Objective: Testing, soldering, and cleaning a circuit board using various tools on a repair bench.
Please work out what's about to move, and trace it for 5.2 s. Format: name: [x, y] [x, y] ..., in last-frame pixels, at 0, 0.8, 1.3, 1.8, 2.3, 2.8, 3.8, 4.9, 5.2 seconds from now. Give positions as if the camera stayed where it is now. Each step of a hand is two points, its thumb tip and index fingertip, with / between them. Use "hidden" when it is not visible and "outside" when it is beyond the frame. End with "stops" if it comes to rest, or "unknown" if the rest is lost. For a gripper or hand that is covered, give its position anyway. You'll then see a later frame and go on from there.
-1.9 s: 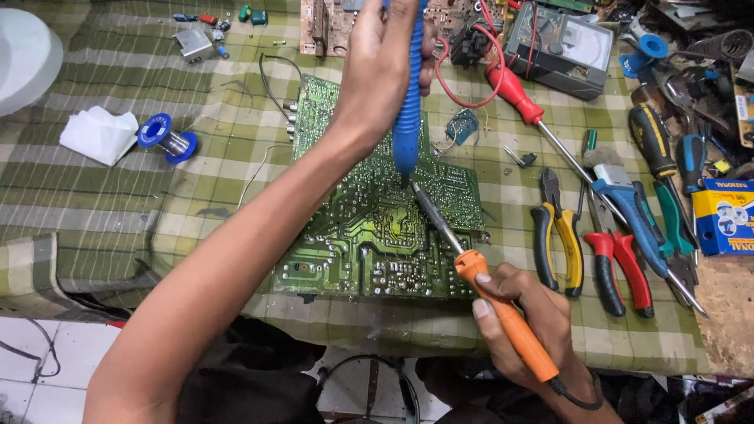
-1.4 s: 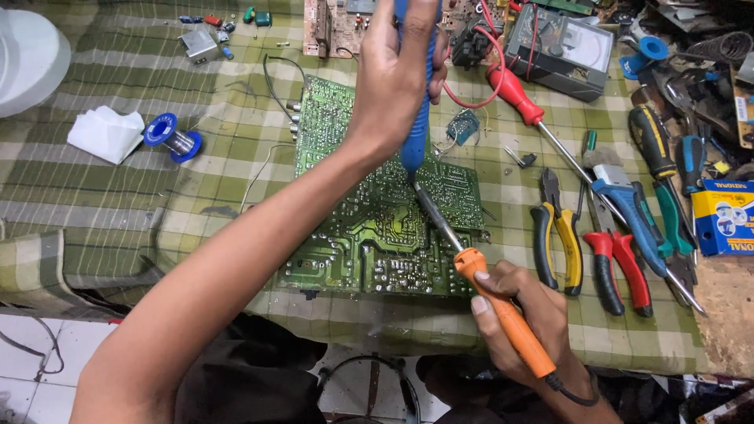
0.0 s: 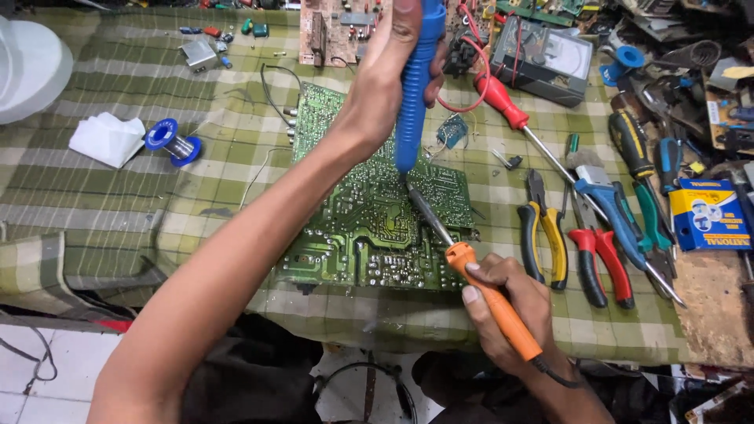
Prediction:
blue desoldering pump: [416, 80] [223, 56] [193, 152] [194, 183] stops
orange soldering iron: [478, 283] outside outside [719, 67] [728, 69] [738, 71] stops
green and brown circuit board: [371, 203] [371, 203] [371, 203] [371, 203] [336, 187] [364, 115] [463, 137] [385, 201] [358, 188]
metal heat sink plate: hidden hidden hidden hidden hidden [403, 97] [515, 106] [420, 156] [397, 162]
left hand: [405, 18]/[444, 34] [266, 96]/[223, 57] [223, 154]/[179, 138] [228, 172]/[191, 147] [207, 169]/[168, 145] [151, 169]/[124, 150] [172, 207]/[193, 160] [387, 309]/[379, 265] [327, 288]/[316, 214]
right hand: [471, 290]/[484, 289] outside outside [701, 85]/[708, 80] [337, 259]/[316, 243] [397, 154]/[418, 157] [542, 160]/[537, 168] [460, 227]/[457, 239] [505, 255]/[514, 250]

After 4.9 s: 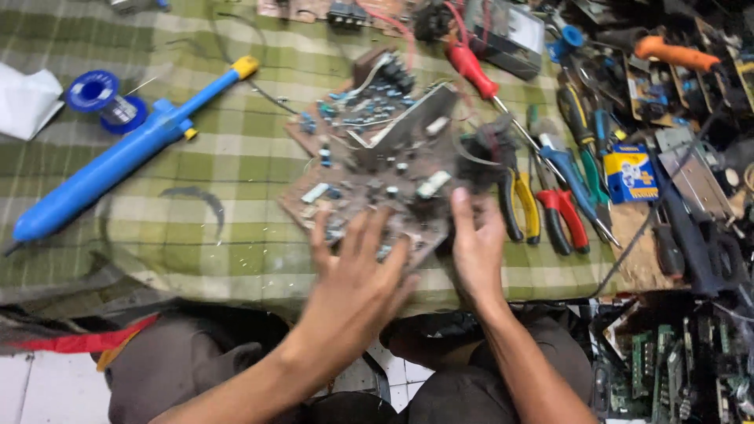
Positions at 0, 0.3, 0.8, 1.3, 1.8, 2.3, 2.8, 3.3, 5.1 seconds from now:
green and brown circuit board: [383, 171] [354, 158] [354, 155] [354, 150] [348, 152] stops
red-handled long-nose pliers: [557, 207] [561, 204] [567, 197] [614, 117] [424, 45] [395, 63] [412, 114] [401, 132] [632, 66]
metal heat sink plate: [406, 124] [383, 130] [383, 130] [383, 130] [383, 130] [376, 130] [381, 140] [374, 145] [499, 59]
left hand: [408, 279]/[397, 236] [341, 265]/[331, 187] [371, 225]/[361, 186] [379, 207]/[362, 187] [370, 206]/[356, 188] [372, 204]/[358, 184] [354, 214]/[363, 199] [357, 210]/[366, 199] [374, 213]/[358, 194]
right hand: [464, 193]/[455, 206] [513, 216]/[514, 211] [569, 229]/[579, 220] [642, 103]/[638, 72] outside [394, 2]/outside [402, 58]/[416, 56] [379, 82]/[398, 83] [693, 46]/[676, 21]

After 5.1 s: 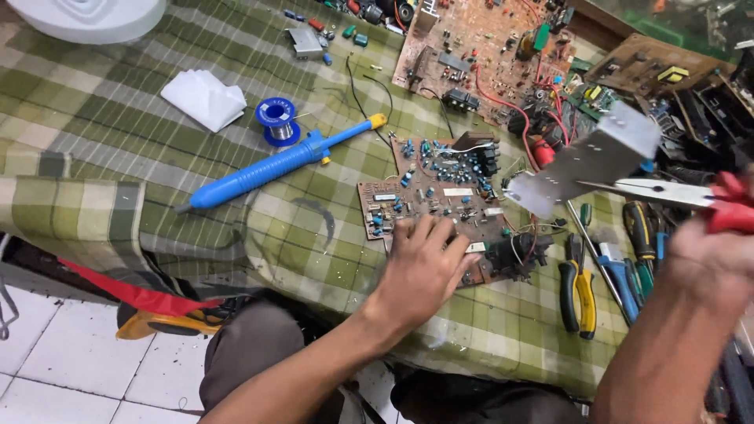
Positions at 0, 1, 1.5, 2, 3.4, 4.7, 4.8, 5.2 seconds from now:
green and brown circuit board: [445, 210] [412, 194] [435, 200] [456, 204] [476, 205] stops
red-handled long-nose pliers: [713, 203] outside [499, 147] [594, 248] stops
metal heat sink plate: [583, 163] [314, 21] [322, 49] stops
tan circuit board with red wire: [485, 61] [485, 61] [485, 61] [485, 61] [517, 32] [478, 60] stops
left hand: [474, 264]/[462, 243] [437, 269]/[441, 259] [452, 269]/[448, 244] [482, 268]/[456, 236] [483, 260]/[469, 241] [481, 261]/[465, 242] [484, 258]/[466, 242] [477, 267]/[457, 243]
right hand: outside outside [527, 76]/[565, 73] [561, 145]/[580, 135] [551, 75]/[609, 62] [535, 104]/[582, 83] [532, 108]/[583, 91] [566, 139]/[588, 103]

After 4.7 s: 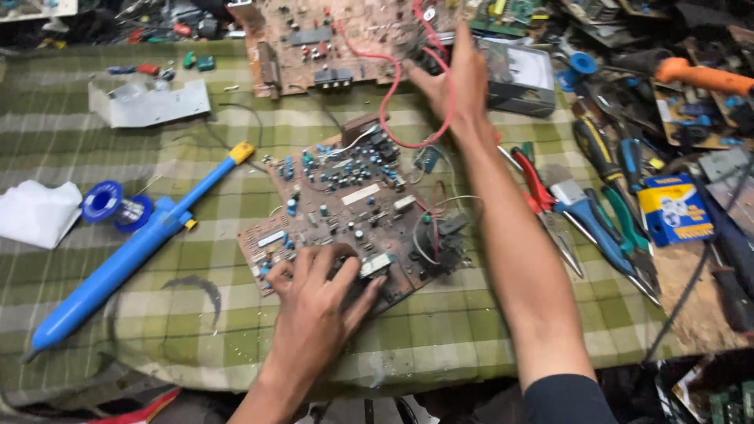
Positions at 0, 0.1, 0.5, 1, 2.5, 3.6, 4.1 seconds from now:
green and brown circuit board: [348, 216] [348, 215] [349, 215] [351, 218] [351, 221] [354, 240] [354, 240]
tan circuit board with red wire: [336, 38] [342, 39] [345, 33] [345, 33] [345, 33] [345, 33] [354, 33]
gray analog multimeter: [514, 75] [514, 75] [514, 75] [528, 73] outside [591, 61] [588, 55]
left hand: [380, 285]/[356, 269] [380, 282]/[356, 270] [383, 290]/[356, 269] [379, 285]/[354, 269] [381, 302]/[346, 261] [462, 67]/[456, 52] [428, 85]/[441, 52]
right hand: [405, 66]/[444, 21] [407, 70]/[456, 27] [453, 94]/[464, 40] [486, 94]/[507, 83] outside [593, 107]/[609, 96] [593, 104]/[597, 79]

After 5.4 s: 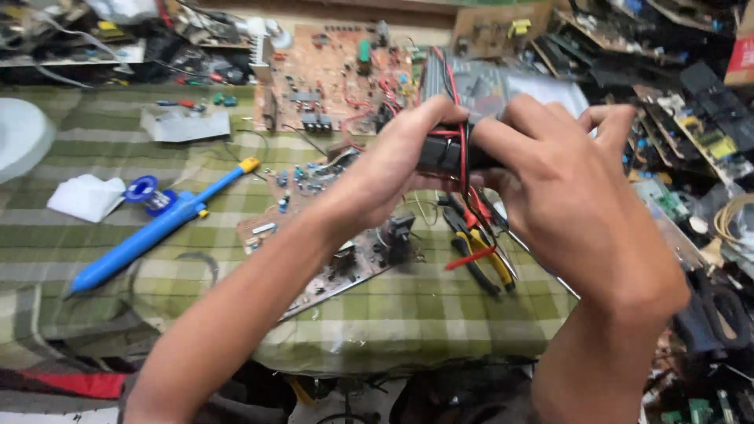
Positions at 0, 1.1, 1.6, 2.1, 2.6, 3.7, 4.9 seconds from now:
gray analog multimeter: [495, 118] [541, 203] [541, 208] [505, 143] [534, 295] [488, 120] [471, 122]
left hand: [462, 105]/[475, 131] [351, 40]/[369, 68] [382, 109]/[367, 144] [514, 215]/[528, 224] [414, 334]/[396, 321] [466, 96]/[471, 94] [261, 269]/[265, 248]
right hand: [510, 175]/[489, 170] [573, 179]/[563, 132] [590, 178]/[559, 135] [558, 142]/[556, 133] [560, 229]/[496, 175] [515, 98]/[528, 105] [438, 146]/[434, 123]

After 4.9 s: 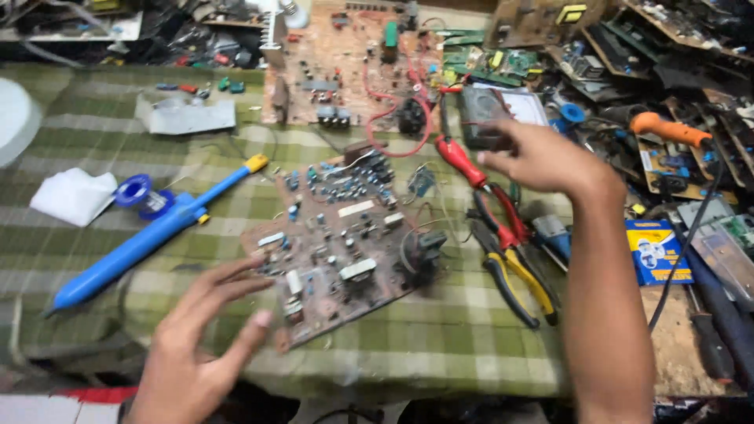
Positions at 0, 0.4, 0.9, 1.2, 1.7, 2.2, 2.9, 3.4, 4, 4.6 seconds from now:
blue-handled brush: [551, 238] [551, 238] [551, 238] [551, 238] [551, 238] [551, 238] [538, 335] [498, 356] outside outside
left hand: [266, 317]/[272, 288] [246, 389]/[239, 345] [253, 408]/[246, 370] [224, 383]/[191, 343] [233, 418]/[214, 380] outside outside [134, 409]/[125, 401] [208, 270]/[192, 256] [213, 270]/[199, 263]
right hand: [481, 159]/[475, 129] [492, 346]/[520, 297] [499, 340]/[517, 312] [505, 342]/[517, 320] [516, 346]/[531, 325] [545, 347]/[557, 326] [570, 367]/[582, 364] [487, 382]/[498, 370] outside outside

